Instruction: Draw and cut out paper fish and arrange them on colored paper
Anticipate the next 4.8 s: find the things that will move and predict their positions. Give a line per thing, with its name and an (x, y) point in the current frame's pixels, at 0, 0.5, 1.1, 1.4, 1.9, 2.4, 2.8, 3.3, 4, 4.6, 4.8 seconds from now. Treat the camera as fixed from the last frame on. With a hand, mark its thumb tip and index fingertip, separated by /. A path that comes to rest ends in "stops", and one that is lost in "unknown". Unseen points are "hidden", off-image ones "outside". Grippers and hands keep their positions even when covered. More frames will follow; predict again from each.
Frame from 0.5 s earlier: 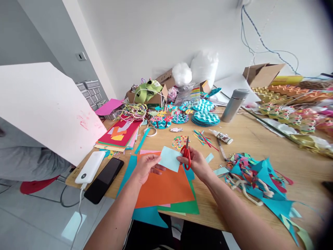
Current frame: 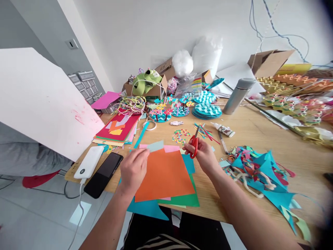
red-handled scissors: (194, 142) (181, 151) (175, 159) (176, 155) (201, 167) (199, 169) stops
light blue paper square: (155, 147) (161, 164) (166, 163) (166, 162) stops
white paper fish template: (176, 123) (176, 123) (176, 123) (176, 123) (176, 123) (176, 123) (176, 123) (175, 123) (180, 119) (174, 137) (176, 138)
pencil: hidden hidden hidden hidden hidden hidden hidden (199, 126) (186, 115) (181, 130) (182, 131)
left hand: (148, 156)/(152, 154) (154, 172)/(160, 172) (165, 175)/(169, 170) (169, 177)/(172, 169) (166, 175)/(172, 169) (167, 176)/(172, 168) (169, 178)/(172, 169) (168, 174)/(171, 170) (168, 175)/(171, 169) (168, 168)/(171, 162) (168, 163)/(170, 161)
right hand: (184, 143)/(190, 145) (174, 154)/(182, 152) (177, 161)/(177, 160) (179, 158)/(177, 157) (205, 169)/(208, 170) unknown

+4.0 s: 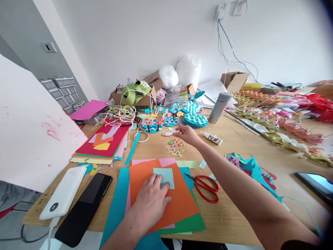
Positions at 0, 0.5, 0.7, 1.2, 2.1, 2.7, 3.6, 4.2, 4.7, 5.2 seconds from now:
white paper fish template: (173, 130) (171, 150) (173, 151) (173, 152) (174, 155) (171, 160) (165, 171) stops
pencil: (178, 125) (177, 142) (178, 143) (180, 144) (180, 146) (176, 148) (172, 154) (168, 159) (177, 151) (174, 154)
left hand: (168, 196)/(170, 187) (166, 186)/(169, 178) (166, 181)/(167, 177) (149, 168)/(151, 160) (150, 162)/(153, 156) (166, 183)/(167, 169) (156, 171)/(162, 170) (158, 175)/(163, 172) (158, 175)/(164, 174) (158, 169)/(160, 169)
right hand: (172, 134)/(175, 131) (170, 155)/(172, 149) (172, 156)/(173, 150) (173, 157)/(175, 151) (175, 160)/(176, 153) (173, 166)/(174, 159) (170, 171)/(169, 164) (168, 174)/(165, 168) (176, 159)/(173, 159) (174, 165)/(173, 164)

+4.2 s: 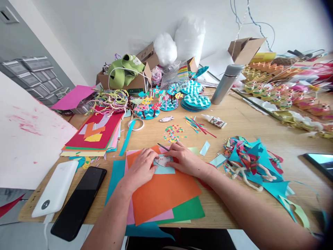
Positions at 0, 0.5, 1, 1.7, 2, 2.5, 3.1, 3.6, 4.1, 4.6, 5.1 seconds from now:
pencil: (165, 148) (175, 139) (172, 142) (175, 140) (172, 143) (169, 144) (168, 145) (172, 140) (171, 143) (171, 142) (173, 142)
left hand: (155, 165)/(159, 161) (155, 165)/(161, 164) (155, 159)/(157, 159) (158, 162)/(156, 155) (158, 164)/(158, 156) (158, 164)/(157, 159) (159, 160)/(156, 145) (161, 158)/(156, 145) (163, 159)/(159, 146) (164, 162)/(159, 147) (158, 161)/(159, 150)
right hand: (166, 164)/(162, 157) (173, 147)/(170, 148) (171, 154)/(170, 153) (176, 147)/(173, 150) (174, 151)/(170, 153) (167, 162)/(169, 156) (168, 154)/(172, 155) (170, 150)/(173, 149) (165, 160)/(170, 152) (165, 162)/(170, 151) (169, 157)/(171, 151)

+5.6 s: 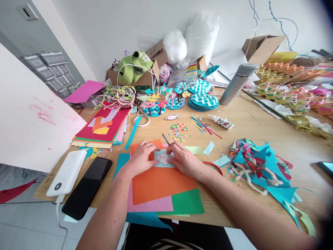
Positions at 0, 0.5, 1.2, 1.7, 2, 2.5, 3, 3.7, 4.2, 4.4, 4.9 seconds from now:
pencil: (167, 141) (165, 144) (168, 141) (170, 141) (167, 142) (166, 142) (179, 144) (177, 150) (182, 143) (179, 142) (168, 142)
left hand: (157, 162)/(161, 153) (156, 163)/(161, 151) (156, 163)/(161, 158) (157, 164)/(163, 161) (157, 164)/(162, 161) (157, 162)/(162, 161) (158, 165)/(164, 166) (169, 175)/(168, 165) (171, 177)/(167, 165) stops
right hand: (169, 159)/(167, 156) (168, 162)/(165, 158) (169, 157)/(166, 154) (171, 158)/(168, 152) (169, 161)/(165, 155) (169, 161)/(164, 155) (177, 146)/(174, 143) (173, 150)/(170, 151) (176, 143)/(172, 151) (174, 140)/(173, 143) (160, 141)/(163, 149)

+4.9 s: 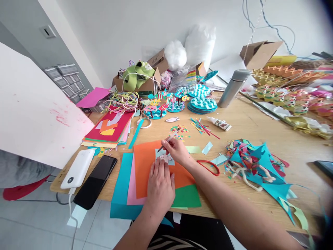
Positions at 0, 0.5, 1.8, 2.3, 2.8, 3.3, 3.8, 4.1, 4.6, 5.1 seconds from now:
pencil: (168, 141) (164, 142) (165, 143) (166, 144) (166, 143) (167, 145) (170, 144) (170, 144) (173, 143) (175, 142)
right hand: (160, 140)/(163, 148) (158, 147)/(159, 152) (159, 145)/(161, 150) (161, 145)/(162, 149) (161, 147)/(162, 150) (163, 146)/(164, 150) (166, 145)/(167, 149) (168, 144)/(168, 149) stops

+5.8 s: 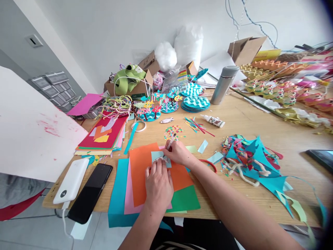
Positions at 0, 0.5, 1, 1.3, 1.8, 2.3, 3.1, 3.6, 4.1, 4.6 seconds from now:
pencil: (170, 144) (171, 143) (170, 145) (171, 145) (171, 143) (172, 142) (175, 143) stops

